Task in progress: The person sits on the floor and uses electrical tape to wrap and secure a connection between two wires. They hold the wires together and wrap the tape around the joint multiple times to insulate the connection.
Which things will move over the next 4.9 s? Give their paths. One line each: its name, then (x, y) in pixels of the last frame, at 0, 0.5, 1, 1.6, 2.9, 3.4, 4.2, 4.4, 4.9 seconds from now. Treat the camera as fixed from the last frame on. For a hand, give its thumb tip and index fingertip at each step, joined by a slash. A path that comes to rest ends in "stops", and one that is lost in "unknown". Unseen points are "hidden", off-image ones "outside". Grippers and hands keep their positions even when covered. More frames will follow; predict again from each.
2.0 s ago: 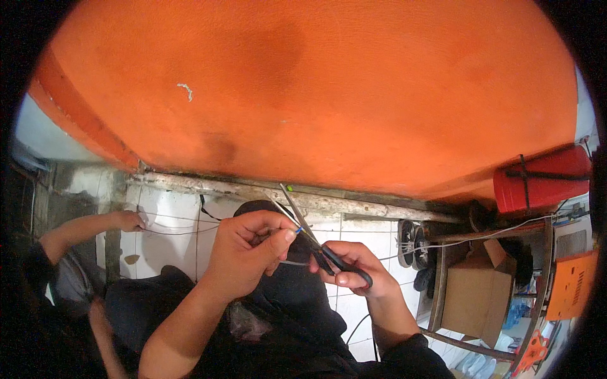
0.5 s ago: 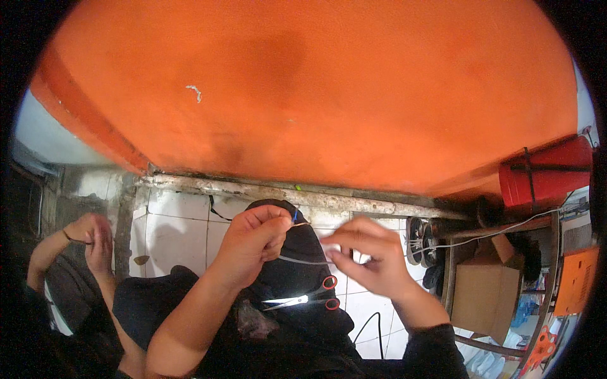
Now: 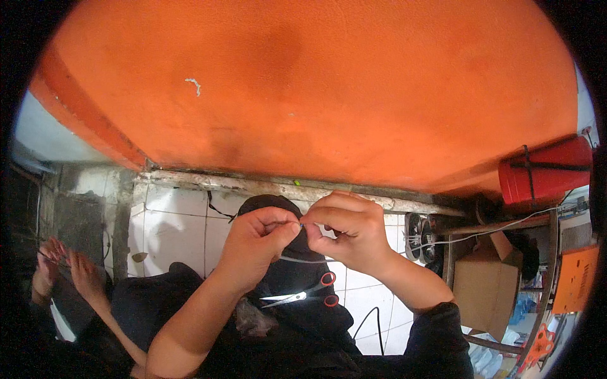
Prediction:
grey power cable: (308, 262) (318, 249) (313, 238) (324, 212) (323, 225) (303, 217) (299, 222) (314, 224) (303, 224)
left hand: (296, 225)/(298, 227) (297, 230)/(297, 229) (302, 232)/(302, 229) (302, 233)/(300, 228) (285, 213)/(283, 212) (291, 218)/(290, 214) (285, 218)/(284, 209) (281, 207)/(281, 199) (280, 212)/(279, 204)
right hand: (312, 226)/(308, 221) (340, 196)/(344, 194) (322, 232)/(321, 225) (339, 207)/(339, 206) (353, 195)/(353, 198) (311, 219)/(309, 212) (305, 237)/(307, 226) (315, 208)/(319, 182) (295, 201)/(296, 203)

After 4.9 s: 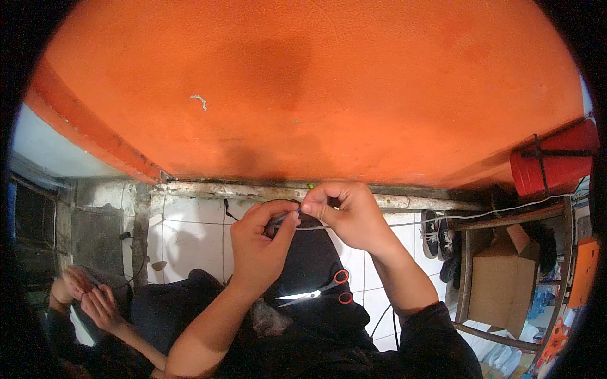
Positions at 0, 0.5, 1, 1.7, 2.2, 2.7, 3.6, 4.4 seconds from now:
grey power cable: (313, 228) (314, 244) (303, 232) (428, 228) (324, 252) (220, 263) (169, 255) (331, 246)
left hand: (291, 218)/(290, 210) (287, 208)/(293, 209) (281, 207)/(286, 203) (224, 175)/(228, 180) (257, 181)/(260, 173) (214, 270)/(210, 264) (163, 263)/(163, 259) (113, 271)/(110, 267)
right hand: (304, 206)/(306, 209) (304, 188)/(307, 195) (291, 202)/(288, 201) (335, 187)/(335, 181) (294, 193)/(295, 193) (225, 262)/(227, 260) (177, 257)/(175, 252) (145, 242)/(148, 237)

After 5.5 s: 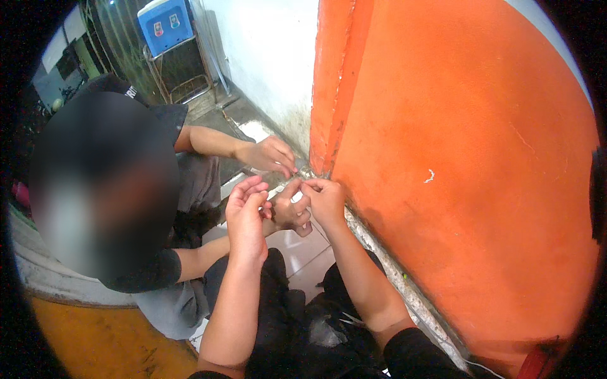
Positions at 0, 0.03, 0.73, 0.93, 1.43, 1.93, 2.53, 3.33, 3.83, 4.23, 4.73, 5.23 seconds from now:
grey power cable: (417, 313) (417, 313) (421, 311) (420, 311) (420, 309) (420, 309) (398, 300) (377, 290) stops
small clear plastic bag: hidden hidden hidden hidden hidden hidden hidden (365, 285) (365, 285) (365, 285) (370, 294) (396, 333)
left hand: (261, 192)/(258, 179) (261, 192)/(258, 179) (266, 186)/(260, 172) (263, 188)/(256, 173) (260, 192)/(251, 176) (264, 192)/(252, 176) (261, 198)/(250, 178) (280, 154)/(272, 138) (201, 211)/(195, 195) (259, 300)/(261, 294) (254, 299)/(256, 290) (259, 301)/(261, 293)
right hand: (303, 185)/(303, 185) (302, 185)/(303, 184) (303, 182)/(303, 181) (303, 182)/(303, 181) (300, 180)/(301, 178) (300, 182)/(303, 179) (295, 194)/(294, 188) (368, 262)/(373, 256) (366, 302)/(365, 297) (355, 302)/(357, 296) (364, 312)/(365, 309) (401, 344)/(407, 345)

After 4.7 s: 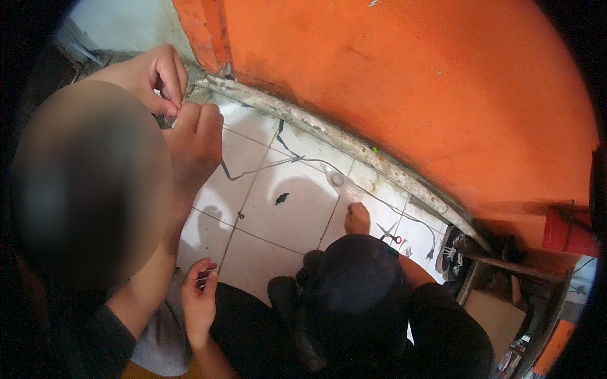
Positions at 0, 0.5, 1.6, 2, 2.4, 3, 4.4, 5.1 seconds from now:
roll of black electrical tape: (336, 178) (336, 178) (358, 355) (331, 318) (315, 292) (316, 295) (315, 300) (320, 305)
small clear plastic bag: (345, 189) (395, 222) hidden hidden hidden hidden hidden hidden
left hand: (213, 274)/(208, 261) (220, 272)/(216, 260) (308, 334)/(311, 326) (296, 322)/(286, 323) (310, 305)/(301, 294) (302, 299)/(289, 290) (306, 304)/(285, 294) (308, 311)/(292, 300)
right hand: (348, 212)/(349, 208) (406, 232)/(412, 230) (370, 360)/(361, 337) (350, 329)/(334, 309) (337, 302)/(322, 284) (338, 303)/(328, 284) (338, 307)/(337, 280) (344, 309)/(348, 281)

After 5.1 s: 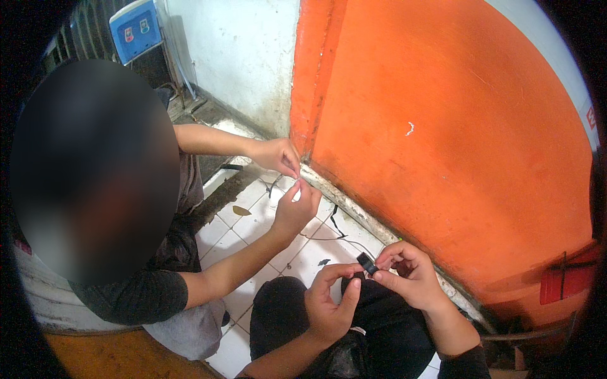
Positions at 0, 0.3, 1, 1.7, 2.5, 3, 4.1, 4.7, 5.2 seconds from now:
roll of black electrical tape: (367, 263) (366, 264) (364, 265) (356, 259) (354, 260) (362, 255) (340, 223) (338, 233) (334, 237)
left hand: (355, 280)/(350, 268) (354, 279)/(349, 267) (355, 279)/(349, 267) (332, 270)/(327, 248) (353, 277)/(349, 266) (340, 280)/(345, 273) (246, 348)/(251, 348) (325, 254)/(323, 221) (316, 259)/(319, 247)
right hand: (375, 279)/(379, 261) (373, 277)/(376, 262) (371, 278)/(375, 263) (367, 273)/(368, 258) (361, 282)/(359, 272) (369, 275)/(367, 263) (343, 247)/(342, 239) (337, 261)/(340, 248) (336, 264)/(340, 253)

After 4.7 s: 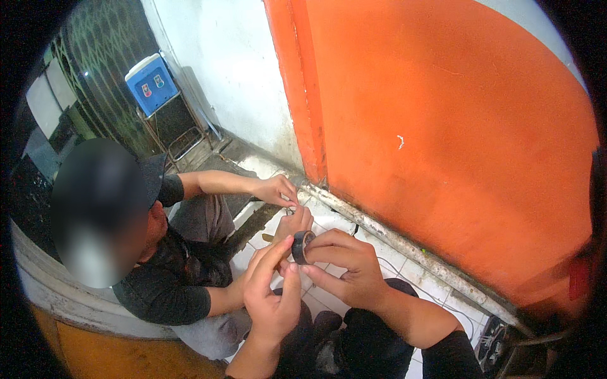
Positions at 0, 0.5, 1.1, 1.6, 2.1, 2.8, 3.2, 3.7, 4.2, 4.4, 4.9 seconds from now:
left hand: (294, 264)/(287, 238) (287, 268)/(284, 258) (291, 261)/(284, 258) (296, 261)/(288, 257) (295, 262)/(288, 257) (294, 268)/(288, 266) (300, 266)/(289, 259) (293, 265)/(290, 264) (296, 266)/(291, 261) stops

